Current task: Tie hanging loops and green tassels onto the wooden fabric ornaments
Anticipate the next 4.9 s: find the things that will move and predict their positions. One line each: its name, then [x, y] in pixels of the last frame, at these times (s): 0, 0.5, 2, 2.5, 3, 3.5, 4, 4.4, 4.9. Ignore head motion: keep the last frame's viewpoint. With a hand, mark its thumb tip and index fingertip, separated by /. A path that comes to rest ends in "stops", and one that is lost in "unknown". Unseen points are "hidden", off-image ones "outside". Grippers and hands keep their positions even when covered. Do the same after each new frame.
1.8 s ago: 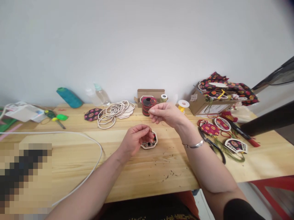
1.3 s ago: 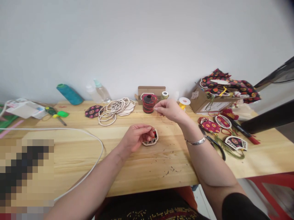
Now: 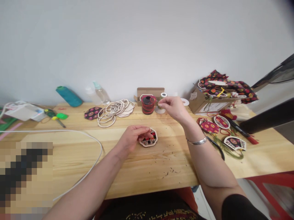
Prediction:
thin golden thread: [155, 117] [157, 116] [159, 120] [151, 128] [156, 123] [161, 119] [162, 119] [154, 125] [154, 124]
left hand: [151, 129]/[151, 132] [151, 130]/[151, 130] [151, 130]/[151, 131] [152, 130]/[153, 131] [152, 130]/[153, 131] [150, 127]/[150, 128] [143, 121]/[145, 117] [152, 127]/[155, 126] [153, 127]/[155, 132]
right hand: [160, 104]/[158, 106] [164, 102]/[160, 101] [169, 112]/[164, 112] [153, 130]/[149, 129] [161, 119]/[161, 122] [171, 111]/[171, 113] [165, 116]/[166, 119] [158, 122]/[156, 126] [159, 119]/[158, 123]

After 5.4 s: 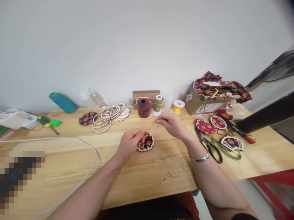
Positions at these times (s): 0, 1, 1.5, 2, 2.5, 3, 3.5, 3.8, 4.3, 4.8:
thin golden thread: [151, 126] [155, 124] [148, 128] [148, 132] [149, 129] [154, 123] [153, 124] [155, 135] [149, 133] [144, 131]
left hand: [146, 130]/[149, 137] [146, 131]/[145, 141] [146, 131]/[150, 128] [148, 132]/[151, 138] [147, 132]/[149, 136] [147, 132]/[148, 135] [146, 131]/[148, 135] [133, 124]/[130, 114] [150, 134]/[152, 138] [143, 131]/[145, 137]
right hand: [157, 120]/[156, 124] [161, 117]/[161, 121] [152, 125]/[151, 130] [151, 128]/[149, 133] [154, 125]/[153, 128] [163, 117]/[161, 121] [163, 116]/[162, 119] [161, 125]/[158, 132] [152, 129]/[151, 134] [196, 140]/[196, 140]

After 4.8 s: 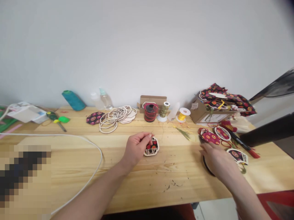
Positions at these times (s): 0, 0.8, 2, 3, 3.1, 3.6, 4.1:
large black scissors: [209, 156] [214, 162] [173, 168] [174, 167] [174, 167] [176, 167] [177, 166]
left hand: [152, 135]/[153, 141] [153, 141]/[154, 147] [147, 144]/[151, 139] stops
right hand: [202, 149]/[201, 149] [218, 166]/[215, 161] [181, 156]/[156, 175] [180, 151]/[158, 176] [180, 150]/[158, 176] [180, 147]/[161, 175] [181, 147]/[161, 174]

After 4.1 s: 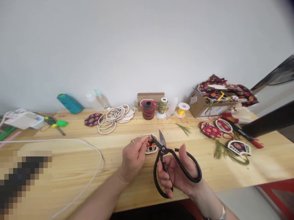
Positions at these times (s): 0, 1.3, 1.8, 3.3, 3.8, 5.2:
large black scissors: [172, 164] [172, 165] [171, 165] [167, 169] [197, 151] [205, 156]
thin golden thread: [150, 136] [150, 135] [150, 135] [151, 139] hidden [159, 143]
left hand: [146, 142]/[151, 136] [146, 142]/[149, 135] [146, 142]/[150, 135] [148, 144]/[152, 138] [147, 138]/[151, 141] [154, 147]/[160, 146]
right hand: [181, 143]/[161, 172] [181, 143]/[161, 172] [180, 143]/[160, 171] [174, 154]/[156, 173] [192, 150]/[197, 155] [160, 140]/[162, 144]

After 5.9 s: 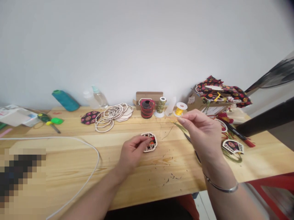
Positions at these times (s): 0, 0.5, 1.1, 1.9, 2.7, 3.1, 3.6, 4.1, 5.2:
large black scissors: [198, 153] [198, 153] [198, 153] [198, 153] [198, 153] [198, 153] [201, 153] [200, 159] [169, 161]
thin golden thread: [167, 133] [151, 158] [147, 163] [145, 166] [143, 167] [143, 152] [145, 153] [145, 153] [146, 157]
left hand: [150, 141]/[151, 141] [156, 146]/[156, 149] [152, 142]/[153, 145] [151, 140]/[153, 142] [149, 141]/[150, 142] [147, 138]/[147, 139] [148, 138]/[148, 139] [148, 139]/[149, 139] [150, 142]/[153, 145]
right hand: [180, 118]/[181, 121] [154, 166]/[151, 172] [149, 182]/[148, 185] [148, 190]/[148, 191] [148, 191]/[148, 192] [182, 157]/[179, 157] [204, 155]/[202, 149] [202, 165]/[198, 158] [158, 166]/[166, 170]

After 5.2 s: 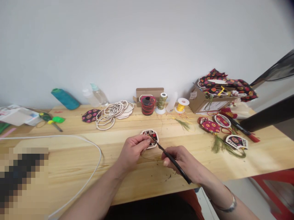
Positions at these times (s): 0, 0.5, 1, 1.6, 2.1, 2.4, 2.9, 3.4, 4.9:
large black scissors: [170, 158] [170, 157] [175, 163] [198, 154] [203, 151] stops
thin golden thread: [147, 154] [147, 154] [146, 156] [144, 155] [144, 156] [142, 155] [141, 154] [148, 137] [147, 136]
left hand: [151, 139]/[154, 141] [151, 139]/[154, 143] [145, 133]/[146, 133] [141, 130]/[142, 131] [142, 131]/[143, 131] [140, 130]/[141, 131] [140, 130]/[141, 131] [148, 134]/[149, 136] [148, 132]/[149, 134]
right hand: [160, 162]/[168, 167] [159, 160]/[168, 166] [166, 172]/[167, 172] [197, 155]/[201, 157] [168, 146]/[164, 145] [145, 143]/[139, 144] [147, 133]/[148, 135] [153, 138]/[150, 141] [152, 134]/[153, 130]

